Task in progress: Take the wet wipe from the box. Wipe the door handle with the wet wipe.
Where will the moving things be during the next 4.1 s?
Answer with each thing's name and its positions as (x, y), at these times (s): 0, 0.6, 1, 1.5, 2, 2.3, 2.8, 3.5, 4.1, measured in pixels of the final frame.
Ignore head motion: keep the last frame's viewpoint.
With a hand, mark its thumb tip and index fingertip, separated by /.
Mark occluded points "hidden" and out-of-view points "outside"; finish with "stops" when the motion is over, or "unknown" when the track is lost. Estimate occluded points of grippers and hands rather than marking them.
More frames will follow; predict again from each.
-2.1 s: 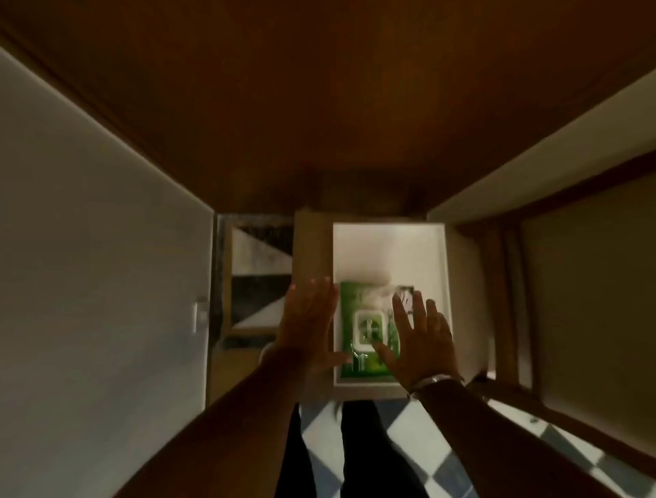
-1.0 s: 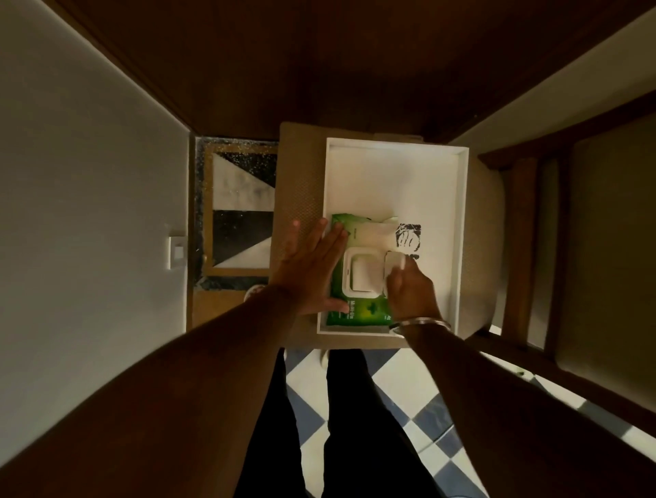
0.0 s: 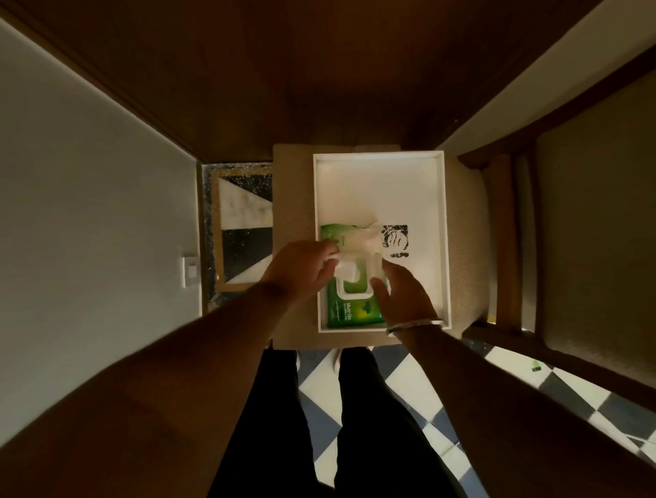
white wet wipe: (346, 269) (296, 232) (139, 97) hidden hidden hidden hidden hidden hidden
green wet wipe pack with white flip lid: (354, 276) (350, 276) (357, 355) hidden hidden hidden hidden hidden hidden
left hand: (337, 259)/(336, 252) (281, 222)/(283, 224) outside/(104, 78) unknown
right hand: (369, 280)/(376, 259) (340, 278)/(340, 247) (124, 132)/(135, 97) unknown

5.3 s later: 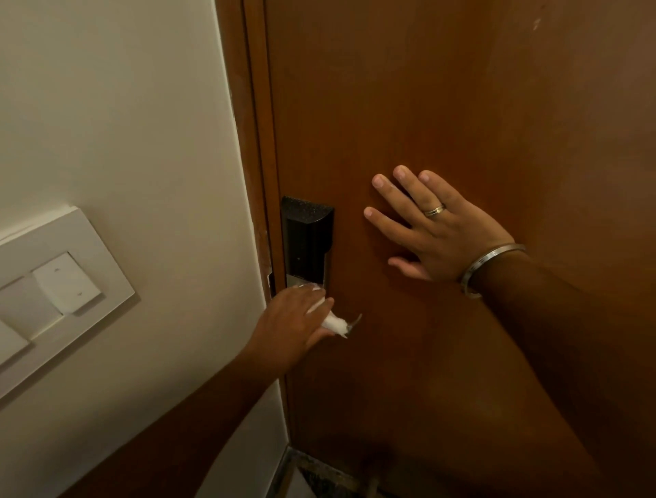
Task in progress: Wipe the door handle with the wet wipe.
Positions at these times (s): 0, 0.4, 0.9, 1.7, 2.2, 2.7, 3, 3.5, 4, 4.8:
white wet wipe: (332, 322) (349, 329) (366, 323) (321, 311) (317, 305) (314, 295) (315, 306) (337, 327) (311, 307) (365, 333)
left hand: (323, 337)/(323, 302) (325, 350)/(333, 326) (343, 361)/(344, 325) (318, 323)/(301, 306) (313, 307)/(304, 293) (308, 288)/(303, 295) (307, 305)/(306, 295) (302, 336)/(316, 310) (289, 316)/(294, 287) (338, 352)/(356, 318)

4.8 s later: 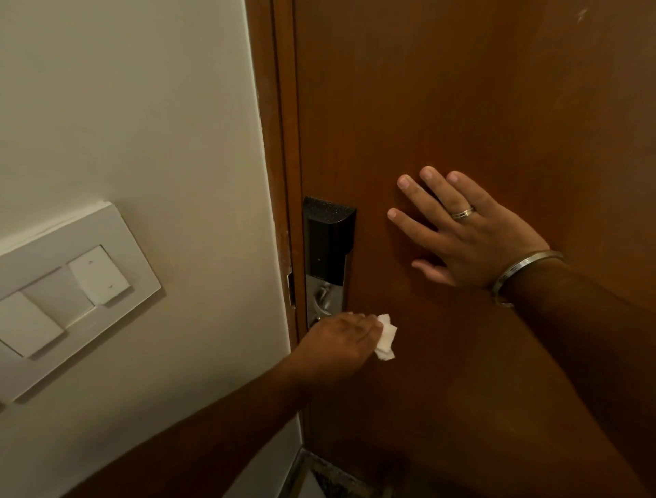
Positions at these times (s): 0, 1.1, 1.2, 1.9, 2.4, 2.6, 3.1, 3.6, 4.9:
white wet wipe: (384, 337) (325, 299) (334, 311) (339, 319) (378, 323) (321, 301) (349, 327) (340, 324) (379, 331)
left hand: (356, 355)/(376, 321) (308, 315)/(316, 294) (327, 322)/(330, 305) (342, 331)/(341, 310) (360, 346)/(373, 314) (300, 321)/(311, 294) (333, 333)/(344, 316) (323, 333)/(339, 316) (351, 357)/(368, 325)

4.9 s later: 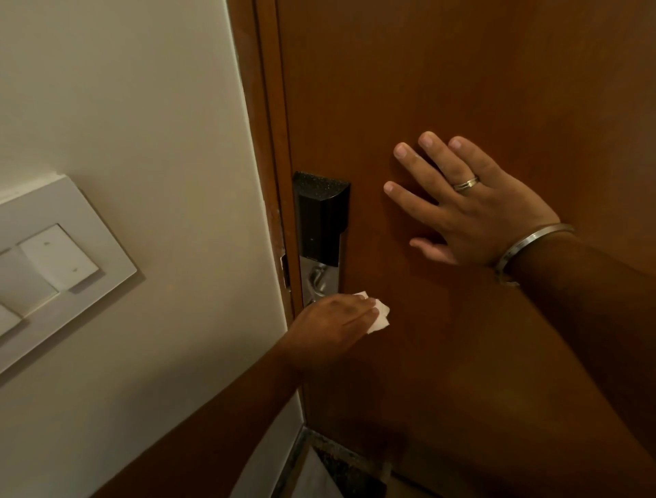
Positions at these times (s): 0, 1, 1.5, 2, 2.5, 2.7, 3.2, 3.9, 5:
white wet wipe: (376, 313) (337, 301) (324, 296) (383, 315) (308, 291) (318, 276) (327, 290) (368, 314) (301, 283)
left hand: (347, 340)/(364, 307) (357, 328)/(365, 297) (307, 307)/(335, 287) (388, 308)/(390, 269) (292, 301)/(307, 271) (310, 314)/(330, 284) (316, 307)/(336, 262) (367, 343)/(365, 301) (292, 304)/(296, 277)

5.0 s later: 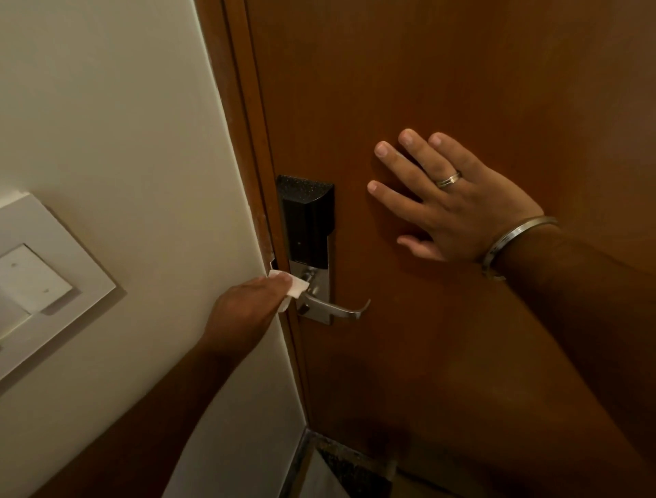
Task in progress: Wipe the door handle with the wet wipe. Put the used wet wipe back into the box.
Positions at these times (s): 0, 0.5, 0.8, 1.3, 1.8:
white wet wipe: (291, 287) (375, 319) (395, 373) outside outside
left hand: (283, 309)/(286, 282) (368, 333)/(379, 309) (372, 396)/(398, 381) outside/(490, 415) outside
right hand: (399, 228)/(373, 164) (402, 229)/(379, 164) (403, 241)/(384, 186) outside outside

